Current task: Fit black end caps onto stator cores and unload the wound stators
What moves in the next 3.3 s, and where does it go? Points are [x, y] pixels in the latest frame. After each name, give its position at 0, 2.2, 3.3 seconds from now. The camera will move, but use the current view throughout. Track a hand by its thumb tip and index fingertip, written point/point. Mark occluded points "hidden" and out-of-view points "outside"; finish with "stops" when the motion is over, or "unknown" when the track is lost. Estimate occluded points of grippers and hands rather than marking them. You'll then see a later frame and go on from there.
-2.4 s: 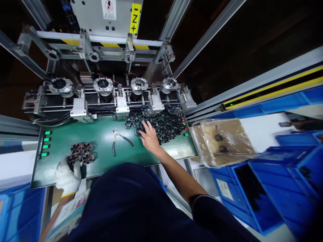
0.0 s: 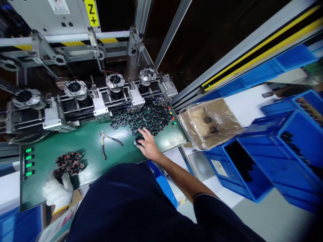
black-capped stator core: [139, 141] [149, 74] [149, 74]
right hand: [137, 145]/[136, 145] [172, 126]/[177, 120] [168, 127]/[177, 119]

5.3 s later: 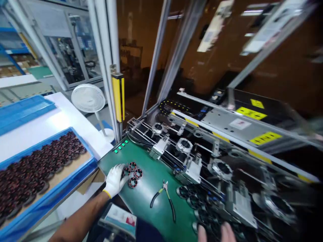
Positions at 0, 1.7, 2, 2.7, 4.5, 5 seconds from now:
copper-wound stator: [125, 171] [125, 171] [125, 171] [120, 174] [109, 197] [109, 197]

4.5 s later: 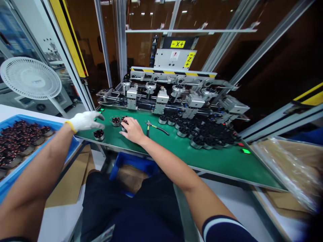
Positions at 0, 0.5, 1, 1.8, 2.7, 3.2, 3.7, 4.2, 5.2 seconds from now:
copper-wound stator: [116, 122] [116, 122] [116, 122] [119, 129] [112, 132] stops
copper-wound stator: [124, 120] [124, 120] [124, 120] [124, 120] [124, 120] [126, 122] [124, 124] [126, 127] [124, 127]
copper-wound stator: [125, 128] [125, 128] [125, 128] [125, 128] [131, 129] [144, 123] [144, 123] [144, 123] [145, 127]
right hand: [120, 133]/[121, 127] [124, 129]/[125, 126] [120, 138]/[119, 138] [123, 141]/[119, 139] [131, 133]/[132, 130] [130, 128]/[129, 126] [124, 129]/[126, 129] [136, 142]/[136, 141] [147, 139]/[145, 139]

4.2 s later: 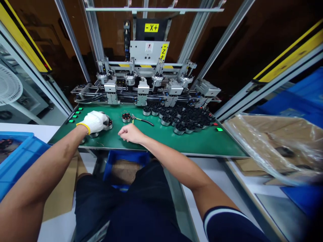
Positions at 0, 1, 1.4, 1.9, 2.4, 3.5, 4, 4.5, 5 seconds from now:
yellow-and-black cutting pliers: [137, 120] [137, 120] [137, 120] [134, 121] [145, 144] [130, 178] [131, 147] [131, 129] [134, 150]
copper-wound stator: [126, 118] [127, 121] [128, 126] [106, 147] [86, 170] [87, 179] outside outside hidden
left hand: [110, 128]/[106, 125] [125, 127]/[127, 119] [129, 131]/[126, 127] [112, 151]/[108, 152] [96, 174]/[91, 172] [98, 182]/[94, 180] [16, 237]/[19, 230] outside outside
right hand: [120, 138]/[119, 137] [132, 133]/[129, 133] [147, 138]/[142, 137] [129, 130]/[138, 117] [146, 150]/[139, 144] [131, 195]/[125, 179] unknown

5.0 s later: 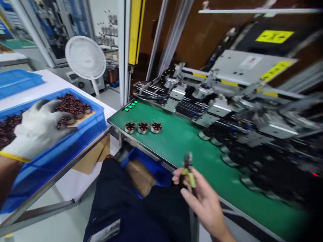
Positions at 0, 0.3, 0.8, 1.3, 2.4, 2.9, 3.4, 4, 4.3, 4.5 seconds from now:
yellow-and-black cutting pliers: [188, 174] [166, 199] [167, 198] [168, 201] [168, 197] hidden hidden [171, 203] [174, 200] [178, 200]
copper-wound stator: [130, 127] [131, 126] [132, 141] [133, 164] [125, 161] [71, 122] hidden hidden hidden hidden
copper-wound stator: [143, 127] [143, 127] [143, 127] [143, 127] [143, 127] [143, 127] [143, 127] [144, 126] [141, 133] [141, 154]
left hand: [78, 125]/[71, 118] [130, 132]/[131, 126] [139, 149]/[130, 146] [141, 173]/[133, 166] [128, 168]/[122, 167] [74, 125]/[76, 125] [78, 118]/[74, 116] [144, 131]/[143, 128] [146, 139]/[139, 137] [149, 159]/[140, 154]
right hand: [181, 185]/[182, 166] [161, 216]/[159, 191] [154, 219]/[155, 188] [158, 230]/[157, 190] [162, 212]/[158, 190] unknown

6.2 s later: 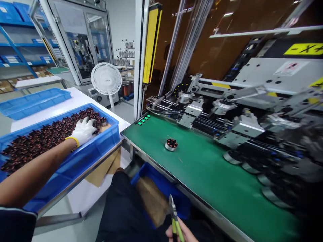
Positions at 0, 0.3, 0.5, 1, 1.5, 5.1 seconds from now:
yellow-and-black cutting pliers: hidden hidden [173, 231] [184, 240] [177, 236] [162, 144]
copper-wound stator: [171, 145] [171, 145] [171, 145] [170, 150] [161, 184] hidden
left hand: [98, 134]/[95, 135] [103, 127]/[97, 125] [147, 138]/[147, 128] [174, 158]/[169, 155] [169, 192]/[159, 184] unknown

